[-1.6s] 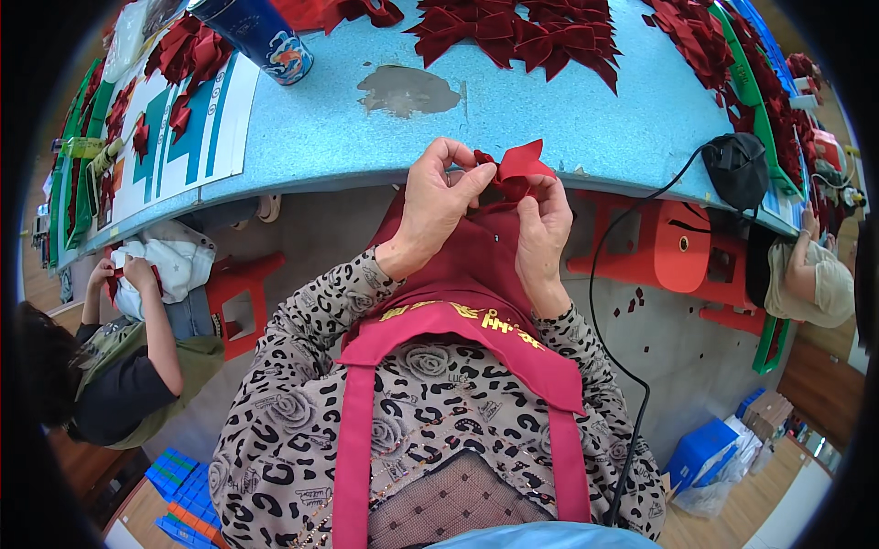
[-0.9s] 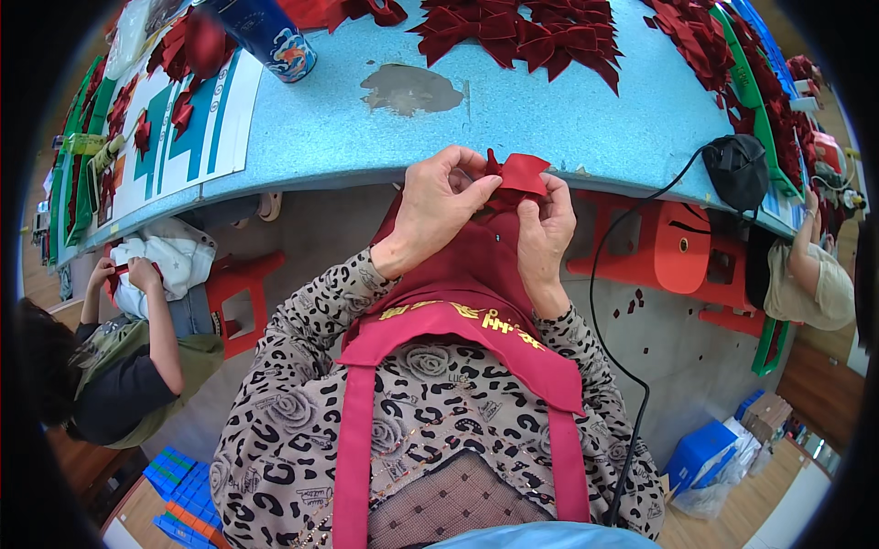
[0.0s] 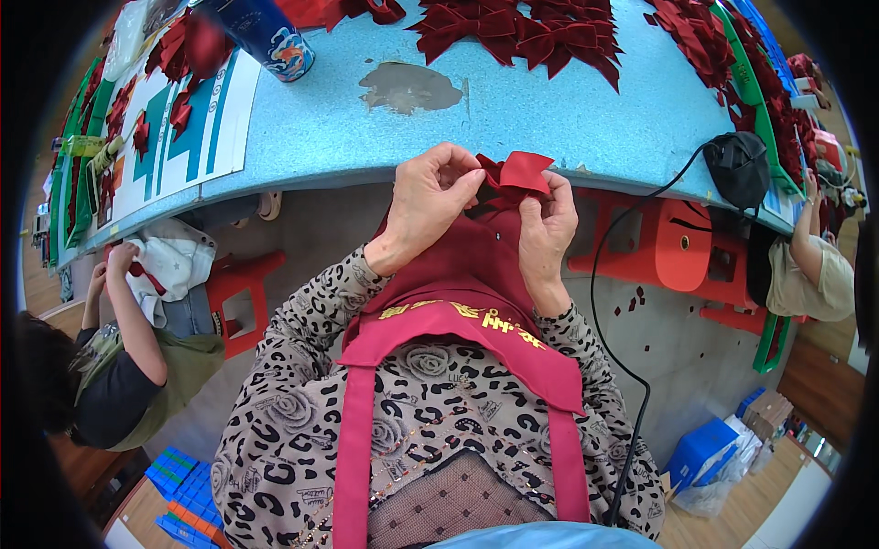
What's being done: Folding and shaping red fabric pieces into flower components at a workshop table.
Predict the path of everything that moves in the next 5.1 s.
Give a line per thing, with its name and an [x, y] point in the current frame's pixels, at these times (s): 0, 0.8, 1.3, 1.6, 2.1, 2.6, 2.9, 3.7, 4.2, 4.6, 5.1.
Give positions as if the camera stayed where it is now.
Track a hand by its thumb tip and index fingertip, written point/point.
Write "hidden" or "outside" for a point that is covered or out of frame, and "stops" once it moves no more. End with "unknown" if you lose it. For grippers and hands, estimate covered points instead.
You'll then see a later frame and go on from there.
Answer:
red velvet ribbon bow: [515, 178] [512, 180] [503, 182] [503, 174] [491, 185] [490, 199] [475, 199] [496, 185] [533, 179] [528, 181] [543, 172]
left hand: [480, 174]/[479, 173] [475, 174]/[474, 175] [486, 179]/[479, 172] [480, 174]/[476, 165] [482, 179]/[480, 167] [470, 188]/[478, 171] [463, 186]/[471, 166] [495, 180]/[494, 158] [520, 175]/[511, 158] [515, 178]/[512, 159] [534, 160]/[533, 138]
right hand: [524, 193]/[532, 172] [521, 192]/[532, 176] [523, 194]/[533, 185] [519, 192]/[535, 178] [509, 200]/[526, 194] [500, 210]/[515, 198] [491, 210]/[505, 198] [516, 192]/[540, 177] [561, 176]/[576, 176] [552, 177]/[555, 169] [545, 175]/[576, 171]

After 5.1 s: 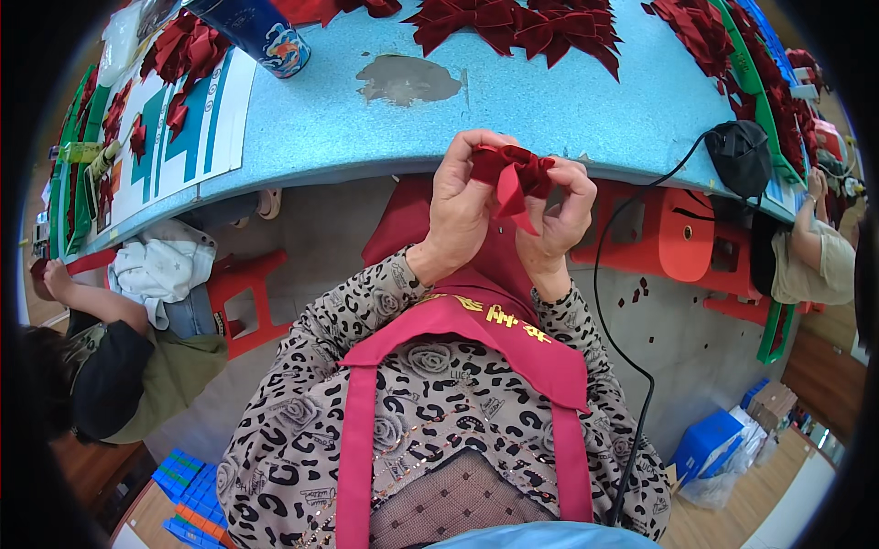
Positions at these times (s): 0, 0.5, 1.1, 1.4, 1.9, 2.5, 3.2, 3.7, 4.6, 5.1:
red velvet ribbon bow: [512, 176] [524, 182] [523, 187] [518, 199] [500, 189] [522, 188] [484, 193] [478, 171] [475, 172] [470, 190]
left hand: [501, 164]/[499, 139] [529, 189]/[515, 152] [517, 195]/[521, 169] [509, 205]/[515, 180] [497, 192]/[503, 167] [514, 182]/[522, 164] [492, 185]/[508, 183] [479, 177]/[489, 179] [479, 180]/[492, 178] [467, 184]/[482, 179]
right hand: [516, 178]/[550, 173] [561, 180]/[557, 172] [547, 176]/[553, 169] [540, 186]/[549, 171] [516, 193]/[537, 178] [545, 178]/[537, 162] [508, 197]/[494, 191] [488, 189]/[478, 183] [485, 188]/[482, 183] [490, 196]/[480, 190]

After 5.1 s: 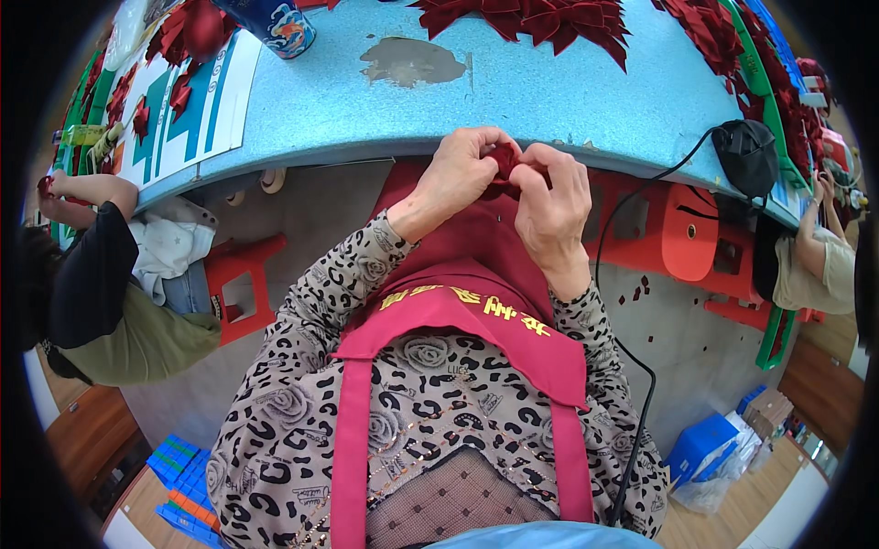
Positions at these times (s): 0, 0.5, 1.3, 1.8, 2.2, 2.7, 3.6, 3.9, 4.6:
red velvet ribbon bow: [503, 166] [490, 163] [474, 144] [536, 136] [539, 146] [522, 154] [514, 161] [515, 172] [526, 176]
left hand: [497, 159]/[515, 155] [486, 171]/[506, 170] [475, 140]/[492, 137] [527, 112]/[538, 112] [519, 119]/[531, 121] [501, 141]/[518, 140] [514, 149]/[518, 144] [512, 162]/[522, 154] [520, 160]/[526, 155]
right hand: [528, 174]/[518, 166] [507, 202]/[495, 194] [501, 175]/[478, 151] [567, 158]/[558, 127] [564, 160]/[560, 137] [546, 173]/[542, 149] [553, 169]/[537, 152] [541, 179]/[526, 164] [551, 181]/[542, 167]

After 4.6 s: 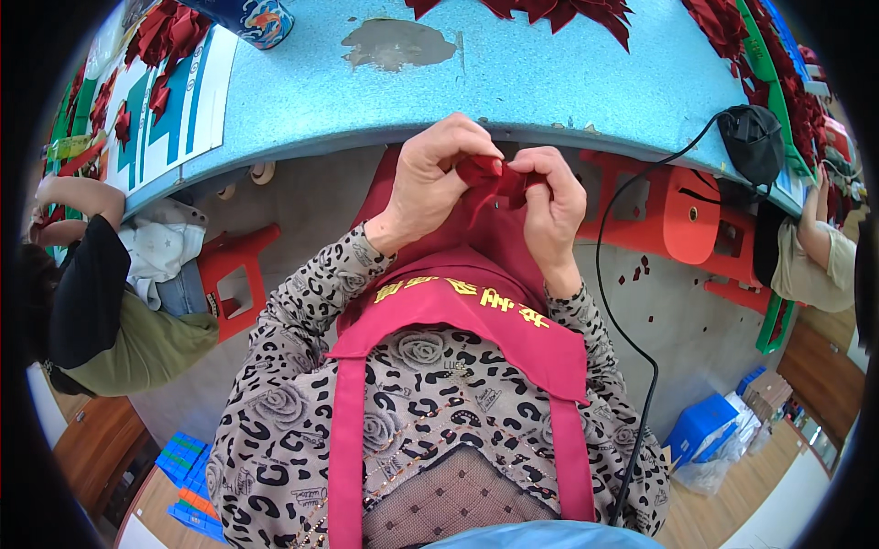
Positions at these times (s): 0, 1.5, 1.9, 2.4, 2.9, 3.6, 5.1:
red velvet ribbon bow: [496, 180] [510, 166] [492, 167] [486, 166] [480, 167] [489, 179] [490, 179]
left hand: [487, 160]/[493, 154] [498, 144]/[505, 139] [482, 145]/[494, 146] [467, 144]/[481, 149] [461, 146]/[469, 150] [474, 153]/[482, 160] [477, 154]/[485, 171]
right hand: [529, 182]/[516, 166] [546, 172]/[540, 149] [508, 179]/[497, 155] [503, 166]/[511, 150] [492, 175]/[502, 167] [504, 180]/[502, 172] [496, 177]/[503, 170]

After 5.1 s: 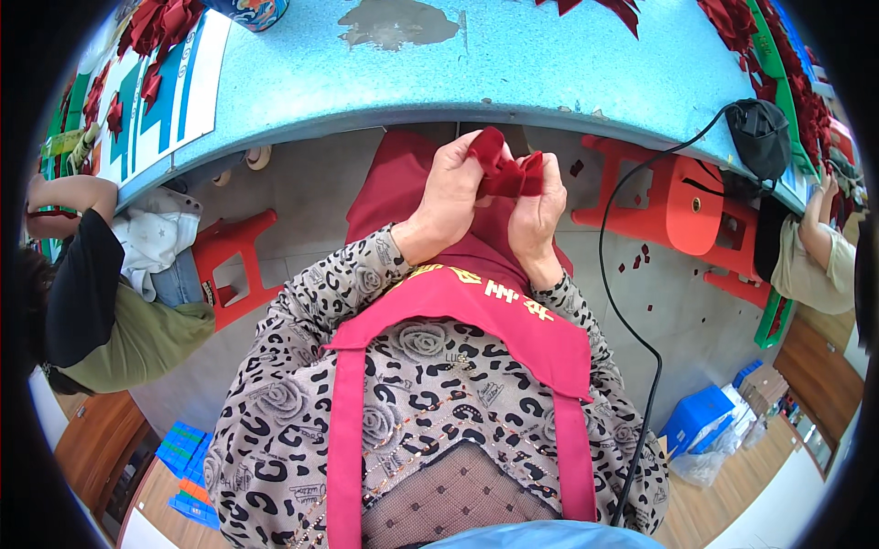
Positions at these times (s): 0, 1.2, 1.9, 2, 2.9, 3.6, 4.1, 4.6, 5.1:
red velvet ribbon bow: [507, 170] [496, 178] [494, 189] [488, 193] [487, 179] [500, 176] [504, 174] stops
left hand: [492, 139]/[502, 160] [488, 158]/[502, 169] [493, 165]/[503, 166] [488, 173]/[496, 166] [462, 141]/[477, 148] [480, 133]/[496, 154] [487, 139]/[490, 140] [497, 150]/[505, 151] [476, 145]/[484, 147]
right hand: [513, 167]/[522, 159] [514, 177]/[520, 163] [518, 194]/[507, 168] [509, 199]/[497, 170] [504, 182]/[506, 169] [506, 178]/[533, 173] [514, 176]/[532, 183] [525, 166]/[528, 162] [531, 162]/[532, 162]

